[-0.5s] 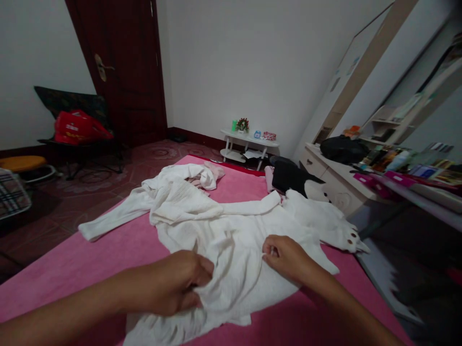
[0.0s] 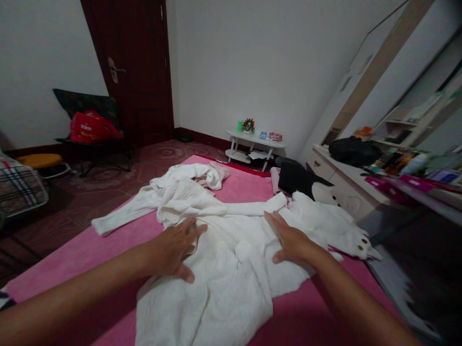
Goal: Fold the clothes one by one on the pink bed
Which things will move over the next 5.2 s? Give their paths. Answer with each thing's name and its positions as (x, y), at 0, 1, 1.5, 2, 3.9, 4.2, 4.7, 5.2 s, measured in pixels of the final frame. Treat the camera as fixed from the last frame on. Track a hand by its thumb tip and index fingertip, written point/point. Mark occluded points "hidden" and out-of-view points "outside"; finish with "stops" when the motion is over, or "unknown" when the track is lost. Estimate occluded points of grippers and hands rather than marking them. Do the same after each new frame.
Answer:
white crinkled shirt: (220, 269) (187, 167) (203, 180) stops
white long-sleeved top with dark buttons: (334, 227) (334, 227) (320, 218) hidden (240, 236) (266, 241) (326, 287) (137, 127)
left hand: (194, 281)/(207, 227) (162, 145)/(166, 135) (189, 207)/(192, 191) (189, 206)/(192, 191) (151, 163)/(152, 158) (226, 247)/(236, 218) outside/(286, 331) (167, 111)/(162, 91)
right hand: (277, 264)/(267, 215) (249, 169)/(251, 155) (333, 212)/(346, 217) unknown

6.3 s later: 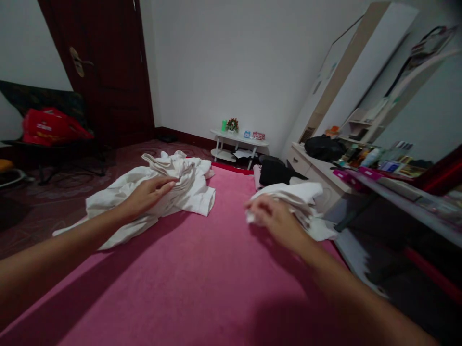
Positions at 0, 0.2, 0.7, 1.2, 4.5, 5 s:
white T-shirt: (296, 204) (274, 229) (272, 242) (218, 221) (142, 183) (142, 183)
black garment with white patch: (276, 172) (276, 172) (276, 172) (276, 172) (278, 177) (292, 168)
left hand: (176, 183)/(179, 181) (187, 200)/(192, 193) (235, 266)/(242, 252) (152, 165)/(151, 164) (179, 168)/(173, 163) (179, 169)/(176, 162)
right hand: (260, 212)/(256, 216) (229, 280)/(226, 286) (288, 229)/(291, 230) (283, 204)/(280, 193) (278, 179)/(282, 179) (279, 148)/(278, 149)

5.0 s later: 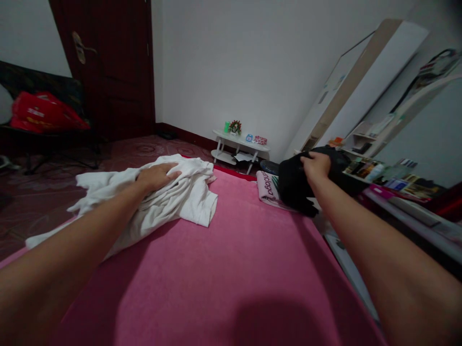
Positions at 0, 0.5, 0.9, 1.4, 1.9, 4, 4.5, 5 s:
black garment with white patch: (303, 181) (184, 276) (193, 281) (194, 283) (203, 285) (162, 171) stops
left hand: (180, 173)/(177, 164) (179, 190)/(183, 182) (180, 282)/(192, 275) (157, 309)/(181, 258) outside/(177, 286) (162, 182)/(169, 164) (171, 190)/(170, 165) unknown
right hand: (293, 159)/(290, 160) (250, 220)/(242, 214) (262, 245)/(259, 240) (250, 223)/(247, 208) (280, 257)/(276, 245) unknown

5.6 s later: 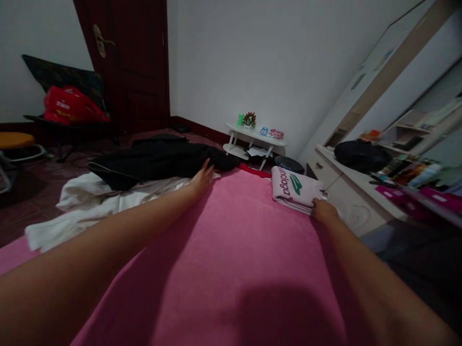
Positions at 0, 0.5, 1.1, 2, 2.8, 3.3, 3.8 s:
pale pink logo sweatshirt: (297, 190) (291, 189) (266, 183) (215, 269) (256, 280) (234, 342) (259, 232)
left hand: (214, 188)/(226, 182) (215, 235)/(221, 217) (168, 205)/(178, 181) outside (187, 221)/(203, 202) unknown

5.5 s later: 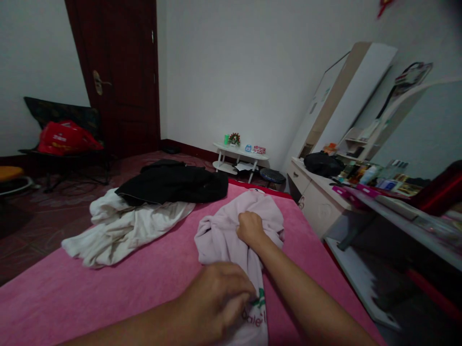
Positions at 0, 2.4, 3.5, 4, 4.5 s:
pale pink logo sweatshirt: (238, 235) (249, 219) (246, 232) (243, 221) (240, 214)
right hand: (241, 223)/(239, 223) (323, 182)/(323, 175) (278, 222)/(280, 220) outside/(229, 321) (348, 259)/(349, 265)

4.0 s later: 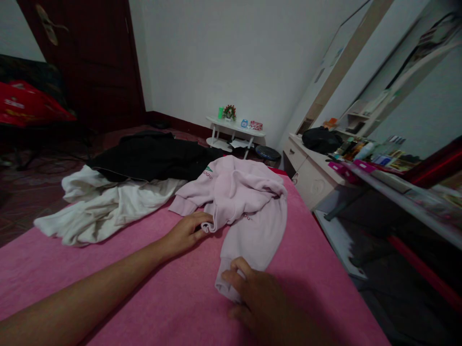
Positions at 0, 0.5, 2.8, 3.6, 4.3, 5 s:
pale pink logo sweatshirt: (238, 197) (235, 190) (229, 222) (228, 233) (228, 199) (226, 197)
left hand: (216, 229)/(217, 233) (206, 219)/(212, 216) (210, 201)/(215, 196) (202, 194)/(204, 182) (197, 212)/(204, 205) (175, 267)/(184, 267)
right hand: (234, 313)/(224, 289) (338, 230)/(338, 235) (310, 194)/(314, 190) (283, 223)/(276, 211) (267, 222)/(244, 206) (282, 218)/(275, 207)

